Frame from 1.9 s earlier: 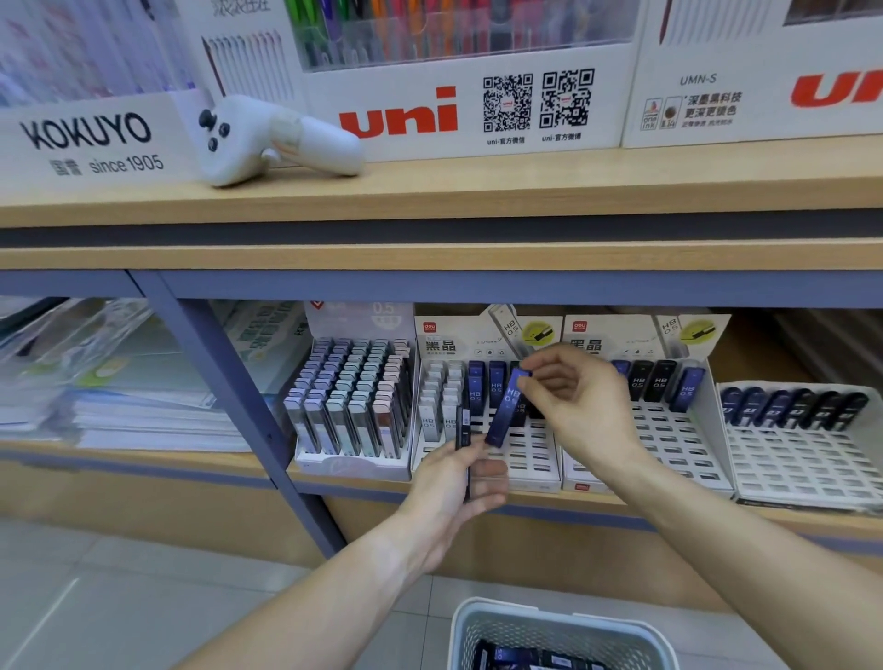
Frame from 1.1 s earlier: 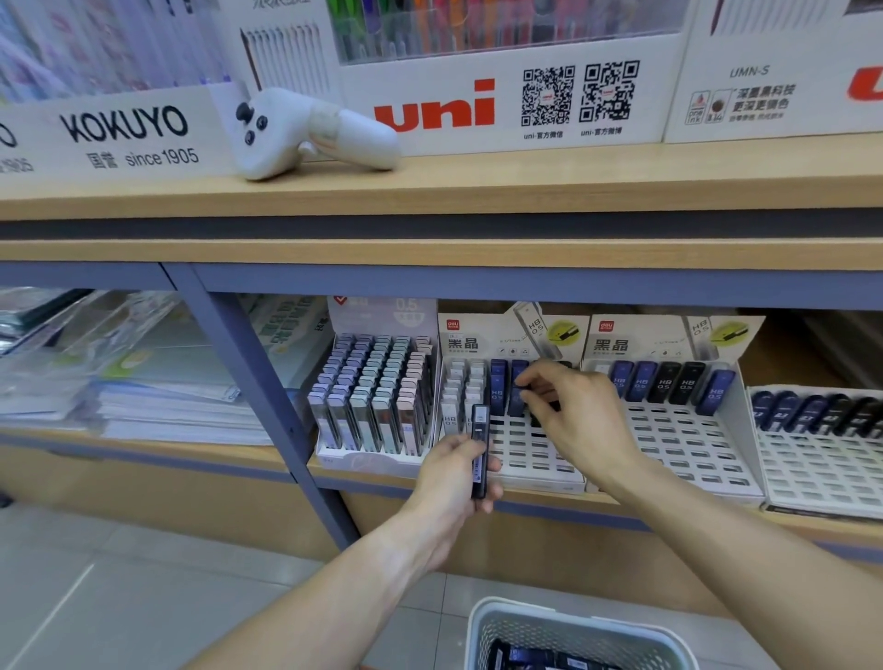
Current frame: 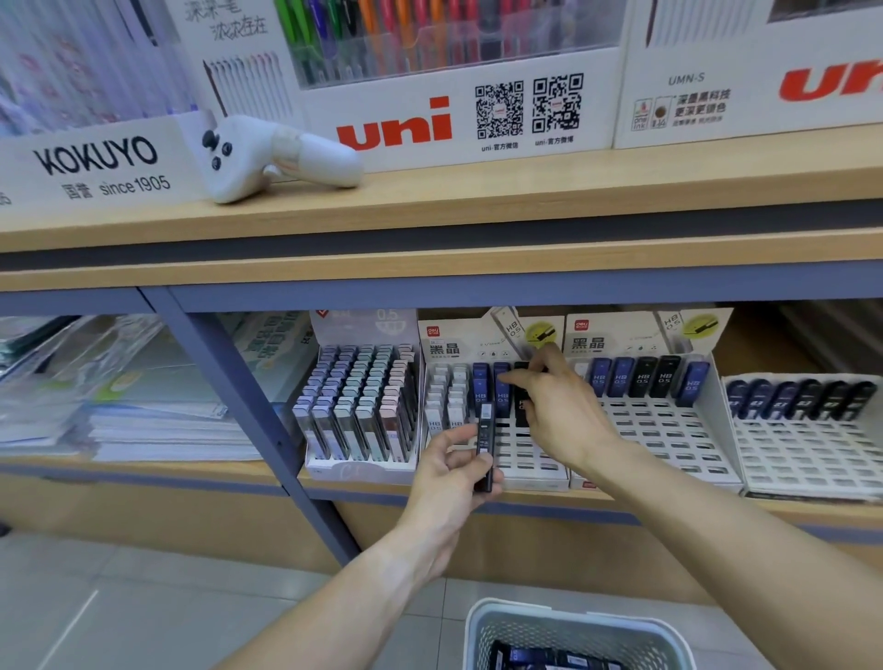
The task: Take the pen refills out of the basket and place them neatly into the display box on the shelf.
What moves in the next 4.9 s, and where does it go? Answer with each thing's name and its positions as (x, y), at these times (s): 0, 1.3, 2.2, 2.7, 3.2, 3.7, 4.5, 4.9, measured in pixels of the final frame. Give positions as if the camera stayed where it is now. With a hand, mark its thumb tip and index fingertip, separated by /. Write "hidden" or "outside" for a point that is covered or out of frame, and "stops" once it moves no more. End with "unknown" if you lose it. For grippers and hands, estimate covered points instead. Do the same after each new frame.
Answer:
black pencil lead case: (484, 446) (554, 398) (545, 402) stops
left hand: (487, 459)/(479, 429) (523, 450)/(530, 409) (516, 444)/(521, 365) (537, 540)/(549, 476) outside/(544, 661) outside outside outside
right hand: (534, 404)/(501, 366) (573, 387)/(567, 373) (556, 408)/(542, 372) (593, 585)/(577, 534) outside outside outside outside

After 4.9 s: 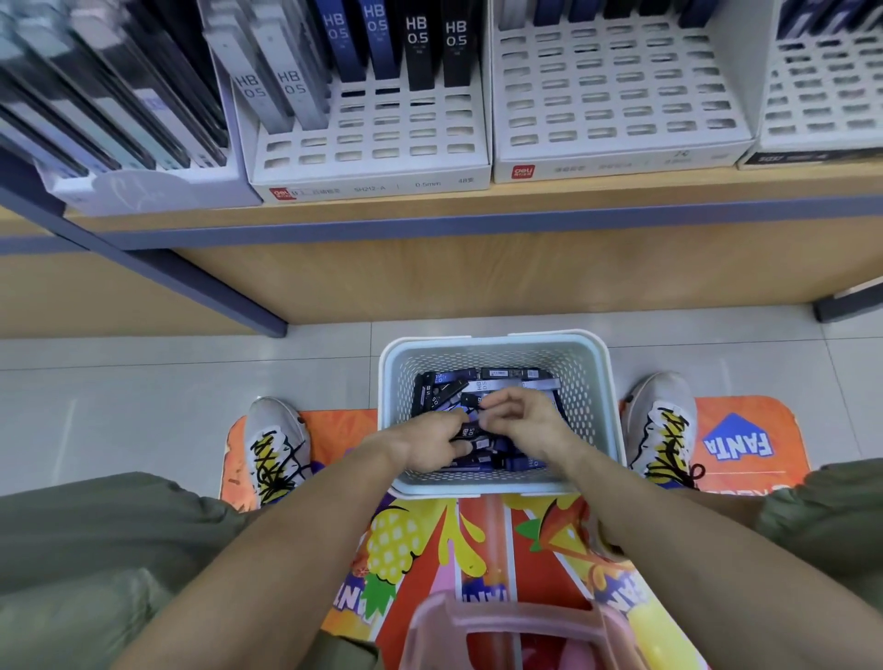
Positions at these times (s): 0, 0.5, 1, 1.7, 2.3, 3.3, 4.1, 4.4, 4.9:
black pencil lead case: hidden (473, 386) (344, 27) outside outside outside stops
black pencil lead case: hidden hidden (389, 214) (314, 144) (347, 143) (351, 125) outside (463, 2) (449, 25)
black pencil lead case: hidden hidden hidden hidden hidden (324, 172) (357, 140) (370, 139) (376, 126)
black pencil lead case: hidden hidden hidden (288, 94) (317, 112) (331, 85) (347, 91) (348, 98) (349, 120)
left hand: (472, 442)/(464, 429) (490, 385)/(490, 394) (421, 165)/(418, 199) (316, 94)/(334, 110) (347, 123)/(350, 120) (354, 109)/(362, 120) (360, 110)/(410, 129) (373, 110)/(407, 126) (380, 111)/(383, 119)
right hand: (483, 430)/(482, 411) (498, 365)/(477, 359) (469, 129)/(465, 84) (406, 18)/outside outside (384, 94)/(349, 70) outside (481, 11)/outside (484, 11)/outside

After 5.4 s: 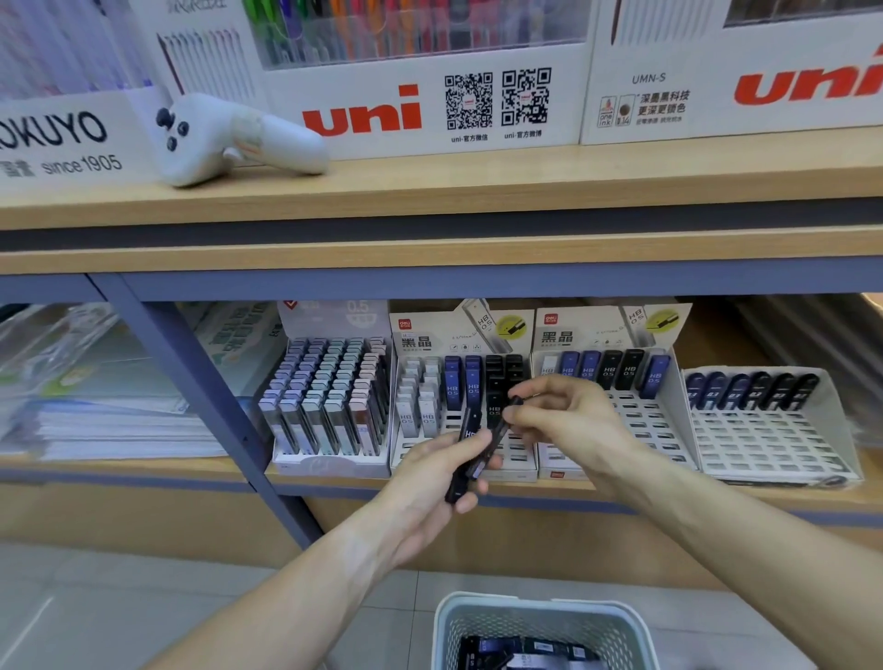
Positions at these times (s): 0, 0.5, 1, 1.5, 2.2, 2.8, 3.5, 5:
black pencil lead case: (484, 450) (499, 451) (503, 415) stops
black pencil lead case: (466, 434) (434, 424) (449, 439) (454, 441) (487, 445) (523, 403) (516, 417) (512, 407)
left hand: (493, 441)/(496, 444) (487, 433)/(470, 420) (449, 429)/(477, 429) (459, 443)/(461, 428) (493, 452)/(490, 431) (498, 442)/(495, 402) (505, 452)/(508, 399) outside
right hand: (505, 414)/(510, 398) (497, 461)/(488, 414) (512, 407)/(509, 389) (501, 403)/(499, 384) (499, 429)/(499, 401) (541, 394)/(543, 377) (533, 416)/(523, 402) outside

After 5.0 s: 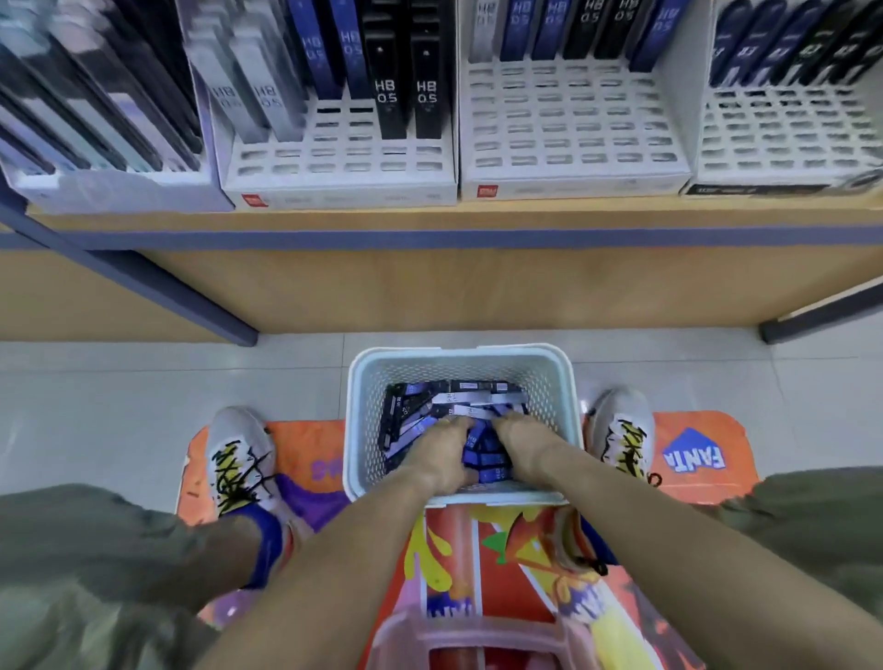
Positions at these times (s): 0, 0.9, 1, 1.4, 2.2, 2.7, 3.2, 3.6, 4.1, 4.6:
blue pencil lead case: hidden hidden hidden hidden outside outside outside outside (196, 103) (200, 106)
blue pencil lead case: hidden hidden hidden (449, 360) outside outside outside (197, 40) (149, 123) (149, 126)
left hand: (477, 478)/(469, 423) (471, 461)/(465, 415) (485, 460)/(472, 413) (499, 419)/(495, 403) outside outside outside outside/(344, 9) (236, 106)/(253, 127) (223, 102)/(243, 114)
right hand: (509, 458)/(499, 436) (476, 443)/(483, 420) (464, 428)/(474, 409) (447, 392)/(460, 365) outside outside outside outside outside (279, 12)/outside

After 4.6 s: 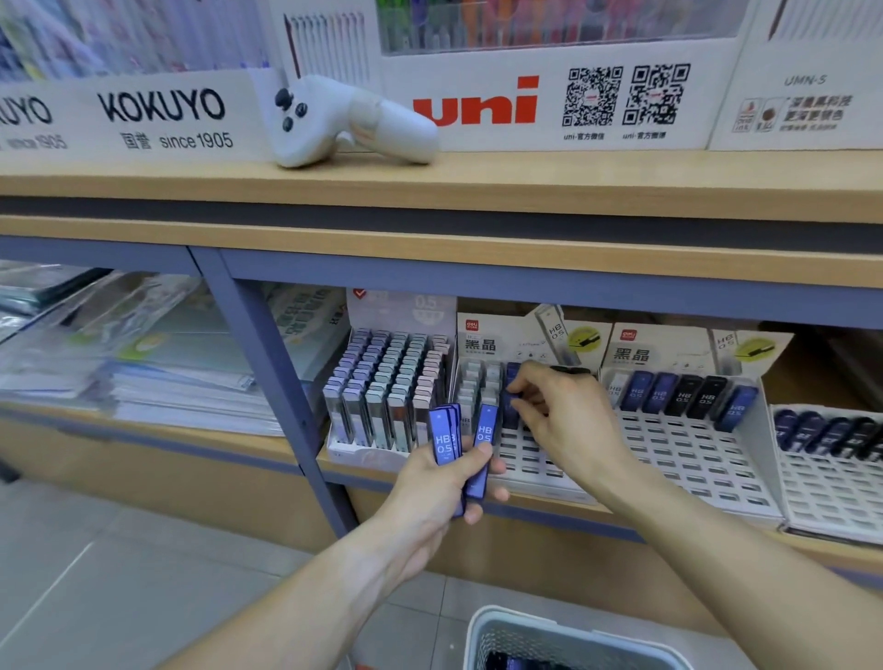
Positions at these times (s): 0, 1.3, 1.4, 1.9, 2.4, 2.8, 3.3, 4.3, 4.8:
blue pencil lead case: (481, 450) (541, 400) (540, 400) (534, 407) (540, 387) hidden hidden hidden hidden
blue pencil lead case: (444, 449) (466, 440) (470, 439) (469, 452) (500, 445) (527, 447) (533, 406) (514, 415) (514, 415)
blue pencil lead case: hidden hidden hidden hidden hidden (509, 447) (475, 448) (493, 442) (533, 445)
blue pencil lead case: hidden hidden hidden hidden hidden (498, 434) (463, 443) (480, 441) (509, 447)
blue pencil lead case: hidden hidden hidden hidden hidden hidden (450, 440) (465, 440) (492, 447)
left hand: (487, 445)/(491, 448) (505, 441)/(492, 443) (506, 443)/(483, 443) (508, 449)/(503, 451) (548, 479)/(544, 452) (515, 444)/(532, 449) (481, 442)/(484, 437) (496, 445)/(502, 432) (521, 450)/(533, 443)
right hand: (515, 399)/(512, 390) (550, 392)/(549, 378) (549, 399)/(545, 383) (543, 399)/(541, 386) (500, 443)/(510, 422) (533, 418)/(537, 398) (541, 403)/(541, 390) (529, 402)/(516, 370) (536, 417)/(537, 394)

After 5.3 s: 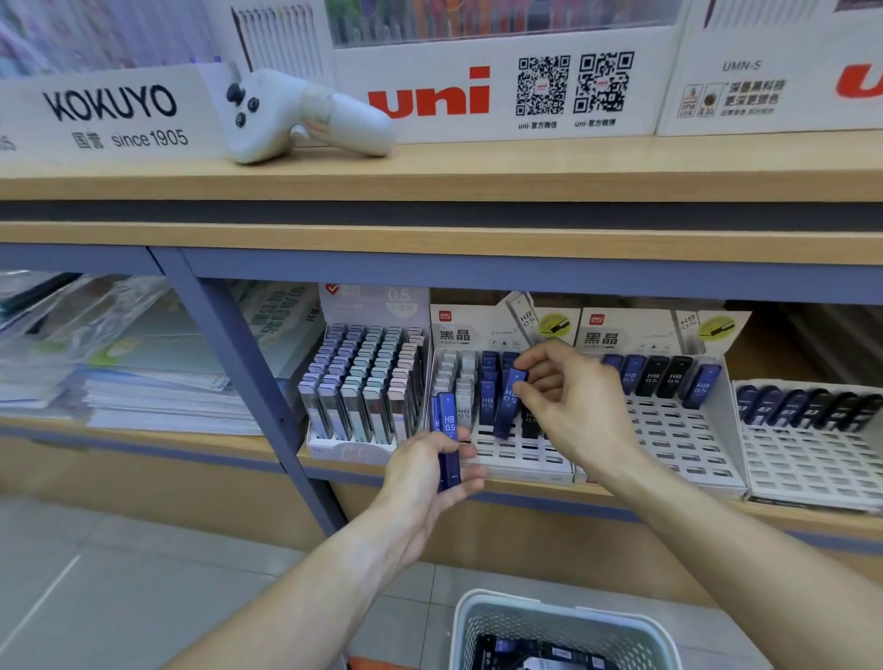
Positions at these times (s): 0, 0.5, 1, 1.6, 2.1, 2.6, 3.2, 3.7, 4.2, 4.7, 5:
blue pencil lead case: (448, 438) (455, 438) (465, 431) (494, 427) (494, 410) (487, 407) stops
blue pencil lead case: (436, 428) (441, 440) (447, 435) (462, 440) (442, 425) (459, 437) (516, 408) (511, 411) stops
left hand: (454, 447)/(473, 435) (455, 443)/(467, 430) (466, 442)/(477, 427) (477, 442)/(492, 433) (451, 431)/(464, 418) (469, 433)/(474, 423) (503, 445)/(492, 406) (495, 440)/(488, 396) (494, 442)/(486, 391) (508, 452)/(516, 432) (537, 582)/(540, 561)
right hand: (518, 384)/(518, 368) (510, 394)/(507, 379) (522, 395)/(514, 368) (503, 397)/(508, 380) (504, 405)/(501, 393) (505, 410)/(487, 378) (523, 392)/(521, 375) (518, 407)/(512, 392) (524, 416)/(511, 384) (521, 449)/(523, 422) (563, 618)/(557, 588)

